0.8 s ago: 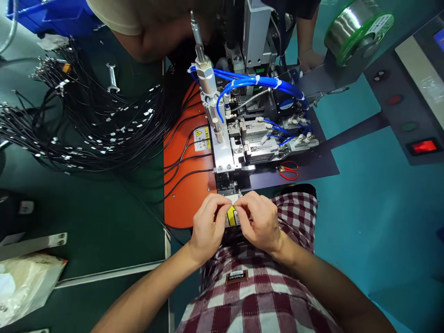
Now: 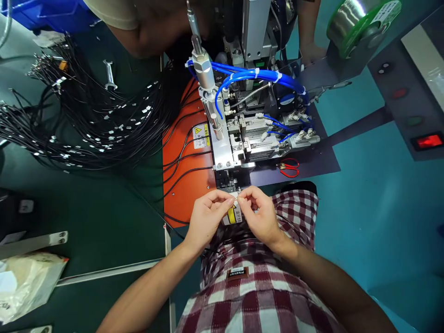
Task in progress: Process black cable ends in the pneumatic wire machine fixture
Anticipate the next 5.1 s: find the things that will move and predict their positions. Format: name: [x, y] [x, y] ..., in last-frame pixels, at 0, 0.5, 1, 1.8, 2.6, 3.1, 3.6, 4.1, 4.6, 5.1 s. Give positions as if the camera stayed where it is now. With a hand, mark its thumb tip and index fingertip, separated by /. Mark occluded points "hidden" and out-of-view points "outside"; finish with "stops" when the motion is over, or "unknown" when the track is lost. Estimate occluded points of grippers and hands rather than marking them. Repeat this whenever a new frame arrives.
black cable: [171, 217] [171, 218] [172, 215] [176, 214] [178, 217] [177, 223] [175, 221] [173, 230] [175, 214] [175, 216]
left hand: [236, 200]/[233, 202] [233, 204]/[231, 208] [235, 205]/[232, 211] [236, 217]/[234, 220] [239, 215]/[236, 218] [241, 211]/[235, 215] [240, 214]/[237, 222] [232, 215]/[239, 209] [234, 206]/[236, 204] [236, 206]/[234, 205]
right hand: [241, 199]/[240, 203] [241, 204]/[241, 205] [239, 208]/[239, 213] [242, 222]/[241, 225] [249, 220]/[244, 222] [245, 210]/[244, 214] [243, 212]/[241, 214] [243, 210]/[242, 212] [241, 205]/[240, 210] [236, 201]/[242, 209]

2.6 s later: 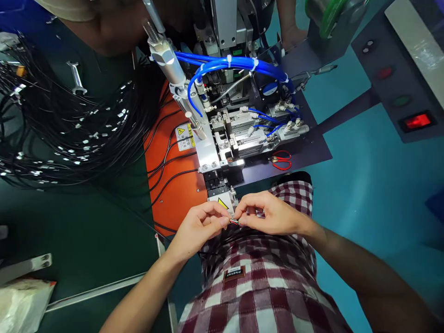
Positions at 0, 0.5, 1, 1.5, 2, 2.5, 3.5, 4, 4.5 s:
black cable: [164, 228] [163, 233] [161, 231] [159, 241] [160, 224] [160, 226] [160, 231] [160, 243] [159, 232]
left hand: [230, 217]/[229, 219] [232, 213]/[227, 217] [231, 216]/[229, 223] [223, 217]/[229, 211] [224, 208]/[226, 205] [226, 208]/[225, 206] [227, 208]/[226, 214] [228, 213]/[227, 215] [226, 205]/[227, 205]
right hand: [241, 221]/[237, 223] [237, 211]/[236, 214] [234, 213]/[233, 215] [234, 211]/[233, 214] [232, 206]/[232, 211] [226, 203]/[233, 210] [231, 204]/[231, 210] [231, 208]/[232, 214] [228, 200]/[234, 206]

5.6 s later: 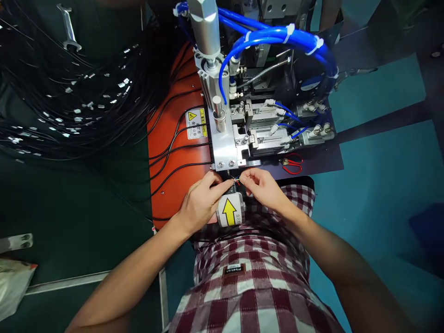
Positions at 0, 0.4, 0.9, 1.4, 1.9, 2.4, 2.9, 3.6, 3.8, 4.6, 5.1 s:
right hand: [238, 178]/[241, 183] [238, 177]/[240, 183] [239, 177]/[240, 183] [242, 177]/[241, 183] [242, 177]/[241, 183] [240, 177]/[240, 184] [239, 177]/[240, 183] [241, 177]/[241, 181] [241, 177]/[241, 181] [247, 178]/[247, 183] [235, 177]/[236, 181]

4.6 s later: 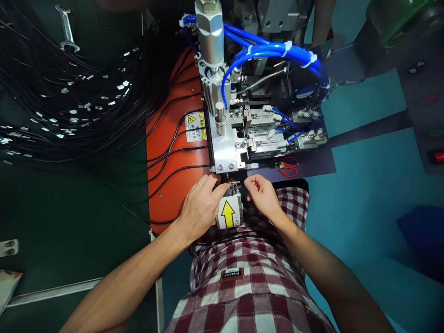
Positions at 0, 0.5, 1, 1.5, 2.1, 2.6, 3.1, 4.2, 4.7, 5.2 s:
black cable: [160, 223] [158, 223] [159, 224] [161, 224] [164, 226] [167, 228] [154, 207] stops
black cable: hidden hidden hidden hidden hidden hidden hidden [159, 240] [155, 239] [162, 227]
left hand: [223, 192]/[230, 184] [221, 191]/[229, 184] [222, 191]/[230, 184] [222, 190]/[230, 184] [225, 195]/[231, 184] [223, 194]/[233, 182] [206, 212]/[202, 190] [189, 258]/[197, 250] [217, 236]/[222, 227] [238, 219]/[236, 222]
right hand: [246, 180]/[245, 185] [234, 179]/[235, 183] [239, 176]/[239, 185] [241, 185]/[240, 189] [237, 176]/[239, 182] [237, 175]/[239, 184] [237, 176]/[240, 185] [277, 199]/[273, 201] [240, 222]/[240, 225] [250, 204]/[244, 209]

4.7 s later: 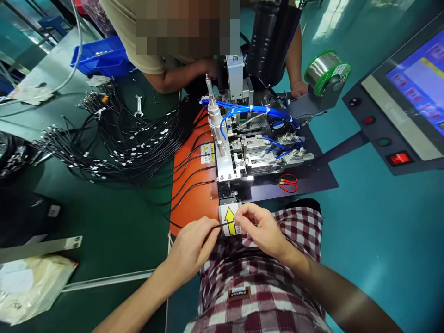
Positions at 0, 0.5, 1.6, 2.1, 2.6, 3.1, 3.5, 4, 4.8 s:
left hand: [219, 231]/[223, 225] [235, 217]/[235, 223] [228, 209]/[233, 217] [230, 212]/[232, 215] [229, 211]/[230, 213] [226, 209]/[227, 213] [223, 205]/[224, 212] [226, 209]/[227, 212] [226, 209]/[225, 214]
right hand: [235, 217]/[236, 221] [243, 203]/[241, 211] [233, 203]/[235, 209] [236, 215]/[232, 212] [234, 208]/[236, 210] [226, 213]/[231, 217] [222, 213]/[225, 216] [227, 209]/[231, 212] [225, 208]/[230, 211]

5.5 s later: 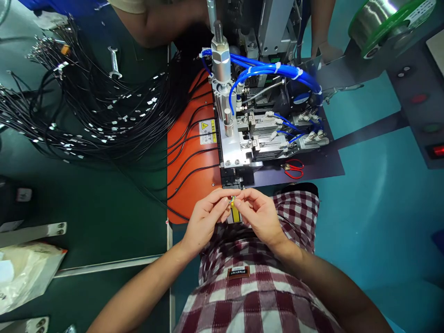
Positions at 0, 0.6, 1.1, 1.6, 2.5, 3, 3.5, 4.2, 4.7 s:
black cable: [176, 215] [176, 213] [176, 213] [176, 214] [176, 217] [176, 216] [180, 215] [179, 204] [180, 203]
left hand: [229, 199]/[237, 194] [229, 200]/[232, 195] [232, 200]/[231, 203] [232, 203]/[231, 205] [233, 201]/[232, 204] [233, 202]/[232, 204] [238, 204]/[235, 208] [226, 187]/[237, 182] [226, 186]/[236, 181]
right hand: [234, 200]/[237, 204] [235, 203]/[239, 207] [236, 205]/[238, 207] [239, 203]/[240, 206] [244, 195]/[242, 197] [238, 203]/[238, 207] [245, 208]/[245, 214] [243, 177]/[246, 183] [243, 176]/[245, 182]

